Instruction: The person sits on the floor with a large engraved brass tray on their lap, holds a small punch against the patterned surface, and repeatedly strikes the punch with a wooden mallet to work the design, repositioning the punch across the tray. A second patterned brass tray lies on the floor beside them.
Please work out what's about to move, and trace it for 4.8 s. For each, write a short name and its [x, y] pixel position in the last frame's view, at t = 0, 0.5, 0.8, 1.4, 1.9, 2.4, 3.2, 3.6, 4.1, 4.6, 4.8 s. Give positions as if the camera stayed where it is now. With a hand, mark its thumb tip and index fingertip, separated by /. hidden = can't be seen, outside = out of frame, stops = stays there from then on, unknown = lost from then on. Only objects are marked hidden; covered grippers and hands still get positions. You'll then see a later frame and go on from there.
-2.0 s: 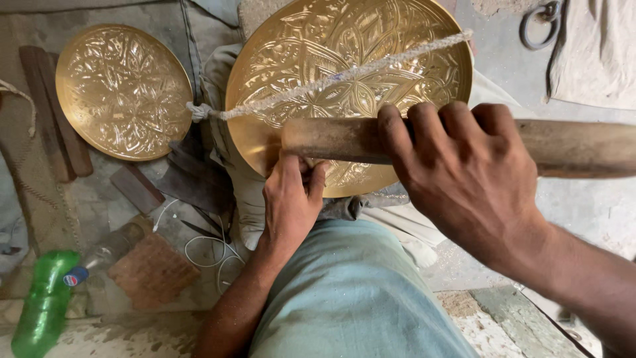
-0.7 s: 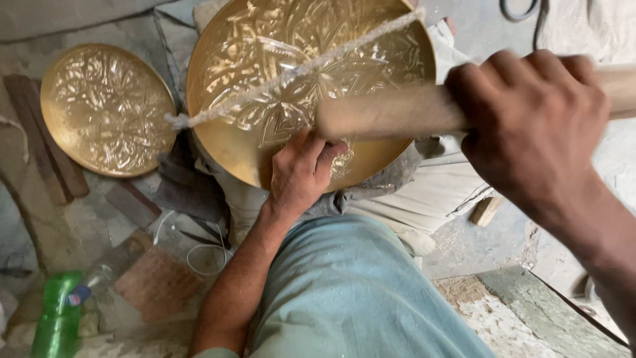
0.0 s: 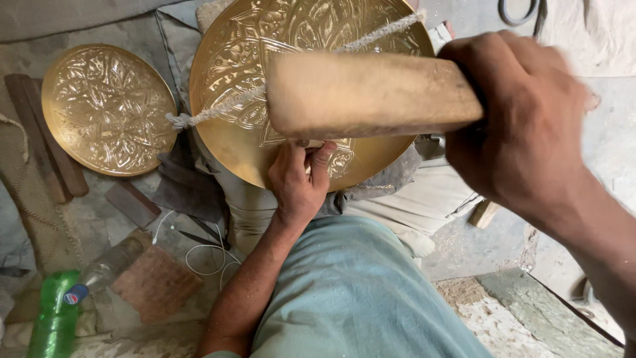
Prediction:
wooden mallet stick: [442, 96] [432, 123] [434, 116] [429, 115] [475, 124] [450, 113] [432, 100] [452, 119] [452, 118] [447, 116] [455, 117]
small punch tool: [309, 145] hidden hidden hidden [322, 140] [324, 142] [319, 141] [318, 146] stops
left hand: [330, 145]/[320, 144] [326, 152]/[316, 150] [323, 156]/[314, 154] [332, 149]/[320, 147] [336, 153]/[322, 139] [333, 154]/[323, 136] [332, 153]/[318, 143] stops
right hand: [462, 102]/[453, 74] [408, 104]/[428, 104] [405, 97]/[427, 97] [447, 110]/[447, 95] [493, 143]/[480, 95] [469, 126]/[459, 80] [451, 119]/[446, 66] [463, 120]/[437, 89] [454, 115]/[430, 90] [438, 102]/[428, 88] [419, 110]/[427, 92]

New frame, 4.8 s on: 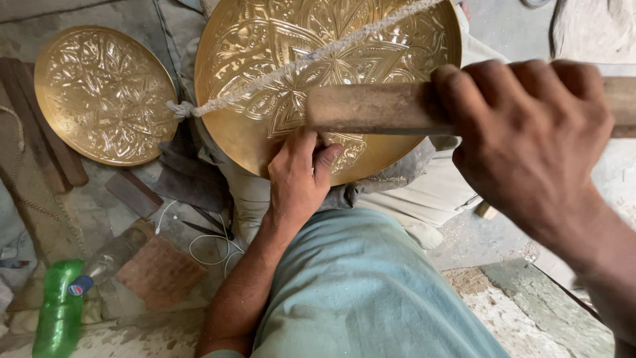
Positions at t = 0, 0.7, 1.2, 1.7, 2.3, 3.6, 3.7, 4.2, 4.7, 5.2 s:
wooden mallet stick: [482, 108] [493, 113] [508, 124] [503, 138] [477, 141] [478, 137] [469, 130] [355, 95] [419, 89] [416, 93]
small punch tool: [324, 139] [351, 135] [355, 134] [354, 135] [357, 136] [285, 150] [288, 154] [293, 152] [300, 157] [301, 155]
left hand: [339, 147]/[321, 129] [352, 153]/[349, 130] [352, 152]/[352, 131] [351, 153]/[352, 130] [353, 152]/[362, 130] [300, 158]/[283, 133] [307, 159]/[293, 143] [315, 152]/[302, 157] stops
right hand: [442, 100]/[453, 82] [508, 123]/[505, 82] [500, 140]/[491, 105] [497, 151]/[495, 110] [479, 158]/[481, 112] [484, 151]/[483, 111] [489, 147]/[469, 100] [399, 100]/[362, 47] [369, 97]/[356, 70] [374, 104]/[351, 74]

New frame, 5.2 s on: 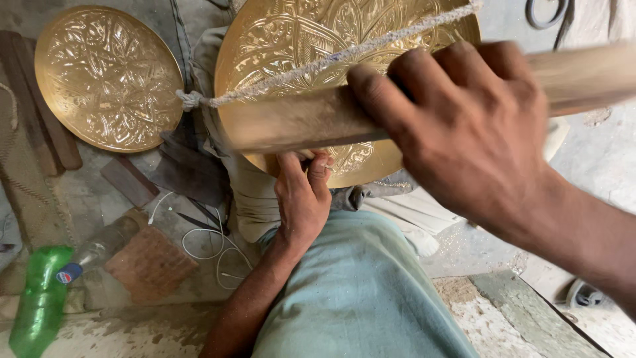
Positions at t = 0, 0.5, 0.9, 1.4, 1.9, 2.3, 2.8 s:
wooden mallet stick: [437, 101] [395, 115] [449, 119] [433, 121] [454, 130] [475, 129] [469, 113]
small punch tool: [308, 154] [308, 152] [308, 152] [310, 153] [311, 151] [288, 160] [301, 154]
left hand: [323, 154]/[313, 155] [325, 155]/[316, 159] [325, 155]/[315, 157] [325, 156]/[315, 161] [325, 154]/[314, 158] [304, 160]/[294, 159] [317, 155]/[306, 161]
right hand: [394, 108]/[376, 78] [400, 99]/[379, 72] [417, 117]/[408, 81] [422, 120]/[404, 91] [436, 134]/[422, 91] [448, 121]/[428, 89] [401, 112]/[413, 94]

